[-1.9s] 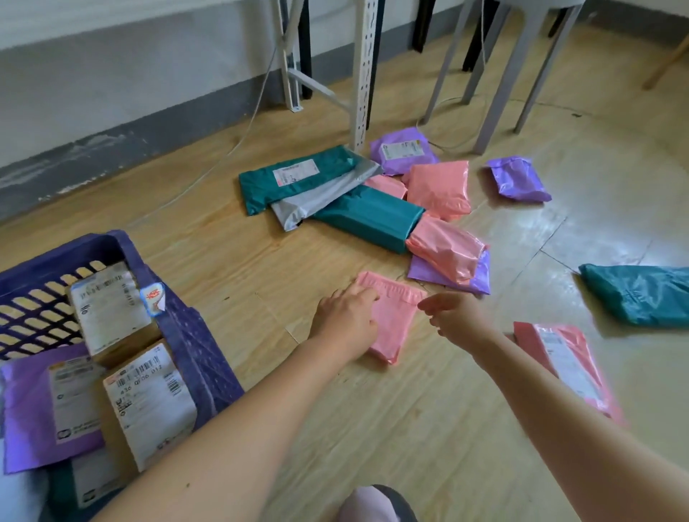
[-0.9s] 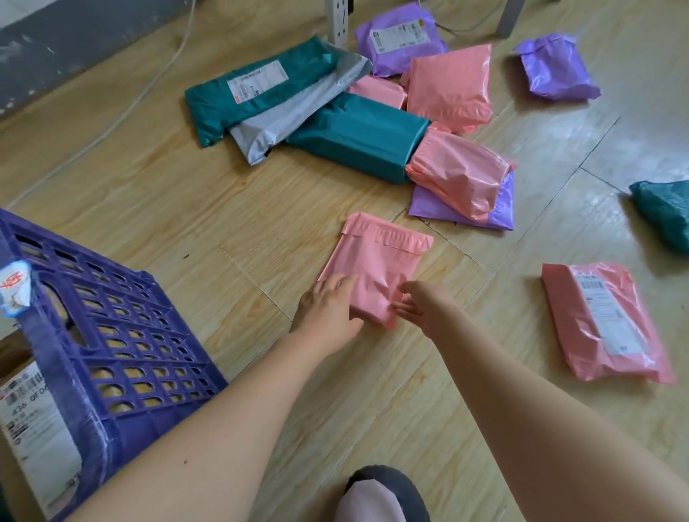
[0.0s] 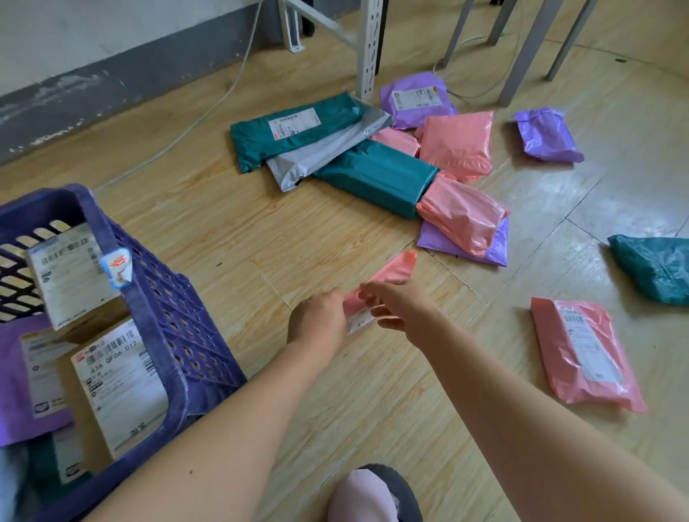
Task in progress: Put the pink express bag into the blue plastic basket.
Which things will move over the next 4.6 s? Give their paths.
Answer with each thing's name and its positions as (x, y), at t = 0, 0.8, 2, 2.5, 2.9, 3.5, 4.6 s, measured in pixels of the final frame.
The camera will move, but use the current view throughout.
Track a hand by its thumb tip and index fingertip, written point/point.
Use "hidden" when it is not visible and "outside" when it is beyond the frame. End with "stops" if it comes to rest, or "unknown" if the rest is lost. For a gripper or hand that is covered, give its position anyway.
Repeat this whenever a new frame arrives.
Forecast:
pink express bag: (377, 288) (293, 239) outside outside outside outside outside
left hand: (335, 298)/(339, 298) (224, 257)/(248, 257) outside outside outside outside outside
right hand: (361, 286)/(362, 296) (356, 254)/(354, 252) outside outside outside (2, 454)/outside (22, 424)/(12, 399)

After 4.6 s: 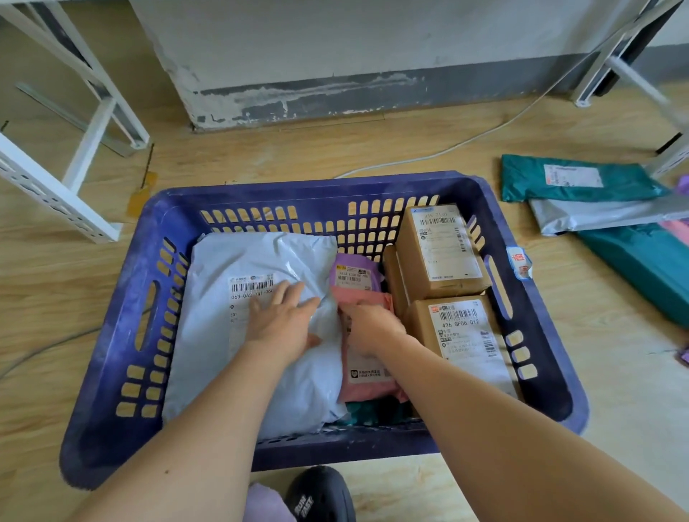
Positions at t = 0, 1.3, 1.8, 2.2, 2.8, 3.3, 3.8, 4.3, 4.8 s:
left hand: (319, 329)/(321, 292) (357, 298)/(345, 270) (666, 296)/(640, 219) outside outside outside outside (664, 301)/(666, 276) (688, 298)/(686, 268)
right hand: (356, 330)/(341, 306) (406, 258)/(383, 254) outside outside outside outside outside/(682, 325) (685, 325)/(676, 319) outside

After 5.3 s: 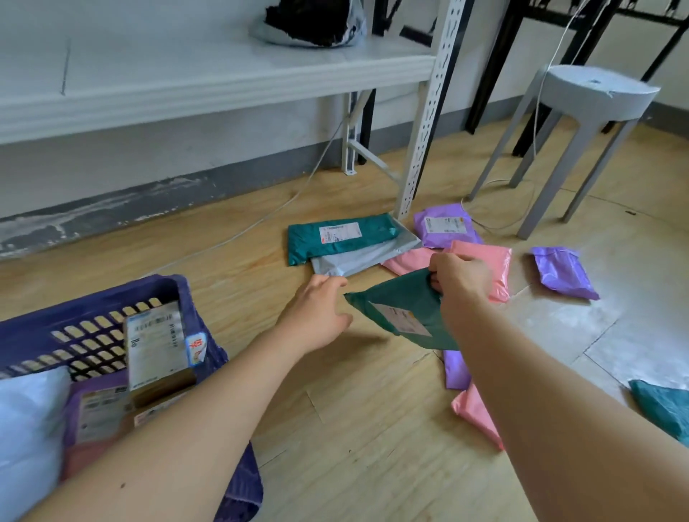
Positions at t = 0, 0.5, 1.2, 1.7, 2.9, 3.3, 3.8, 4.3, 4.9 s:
long teal express bag: (407, 308) (347, 280) (63, 287) (6, 336) (34, 448) (52, 466) (33, 481) (72, 469) (65, 478)
left hand: (353, 309)/(348, 272) (275, 318)/(253, 284) outside outside outside outside/(7, 432) outside (24, 422)/(27, 435) outside/(22, 422)
right hand: (433, 269)/(430, 264) (408, 224)/(413, 216) (32, 193)/(11, 178) outside (31, 427)/(45, 376) (33, 445)/(33, 397) (23, 457)/(15, 414) (65, 470)/(73, 437) outside/(35, 432)

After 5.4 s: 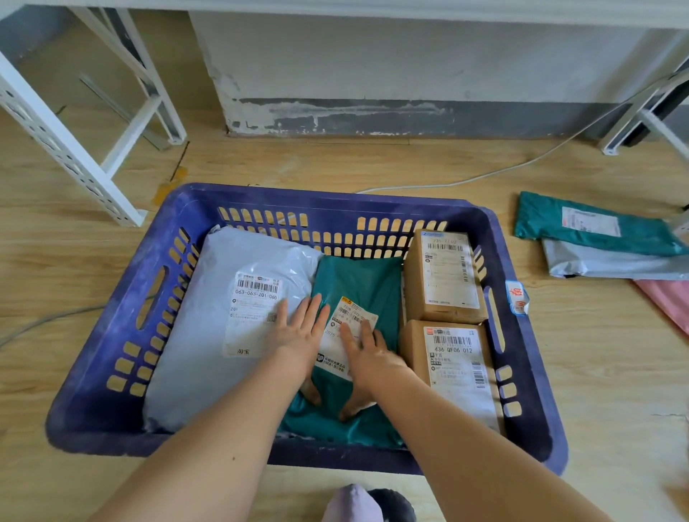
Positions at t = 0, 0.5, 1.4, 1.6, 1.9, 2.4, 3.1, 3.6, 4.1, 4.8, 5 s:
long teal express bag: (350, 347) (347, 347) (357, 367) stops
left hand: (318, 394)/(323, 298) (328, 360)/(323, 279) outside outside outside outside outside outside outside outside outside
right hand: (343, 413)/(344, 316) (358, 338)/(353, 281) outside outside outside outside outside outside outside outside outside

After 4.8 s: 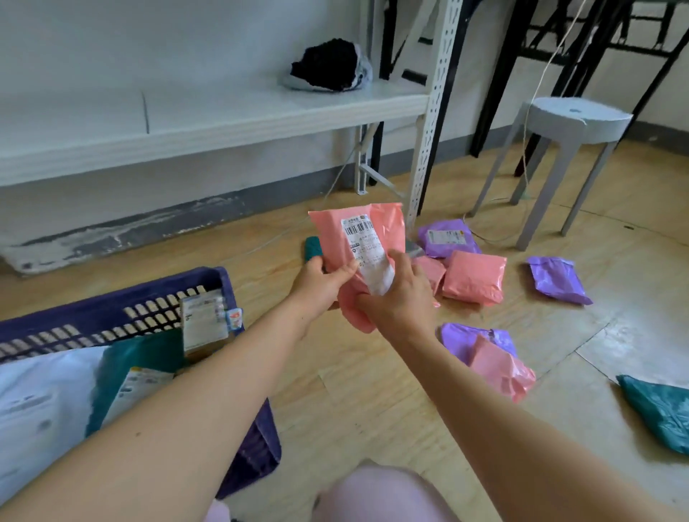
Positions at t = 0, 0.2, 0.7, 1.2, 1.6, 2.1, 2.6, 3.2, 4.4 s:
pink express bag: (364, 258) (283, 235) (87, 288) (100, 348) (127, 358) (131, 352) (132, 357) (143, 365) (147, 360)
left hand: (358, 259)/(348, 259) (277, 232)/(271, 238) (76, 291)/(73, 280) (87, 350)/(86, 341) (110, 359)/(120, 359) (102, 361)/(120, 356) (105, 359)/(101, 331) (143, 402)/(121, 349) (127, 348)/(129, 314)
right hand: (353, 291)/(386, 250) (282, 270)/(310, 220) (103, 284)/(133, 258) (123, 330)/(119, 309) (134, 356)/(116, 347) (137, 359)/(122, 345) (141, 370)/(131, 350) (151, 378)/(148, 348) (163, 303)/(159, 286)

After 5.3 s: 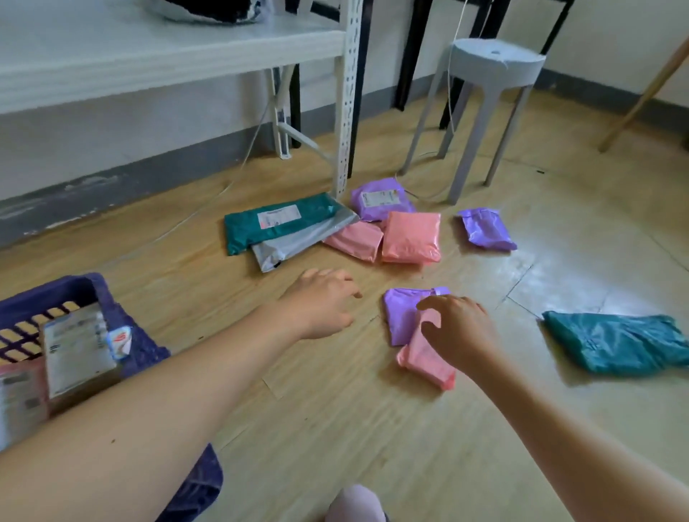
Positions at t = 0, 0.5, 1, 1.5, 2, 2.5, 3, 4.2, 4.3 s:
pink express bag: (426, 353) (426, 353) (433, 342) (433, 340) (428, 329) (316, 289) (133, 275) outside outside
left hand: (359, 310)/(366, 287) (399, 358)/(401, 328) (390, 368)/(385, 345) (386, 363)/(382, 339) (367, 342)/(361, 306) (319, 338)/(289, 262) (20, 304)/(14, 265) outside outside
right hand: (429, 322)/(414, 305) (449, 366)/(459, 353) (435, 384)/(436, 384) (429, 382)/(431, 385) (429, 332)/(426, 337) (340, 271)/(335, 265) (112, 243)/(102, 255) outside outside

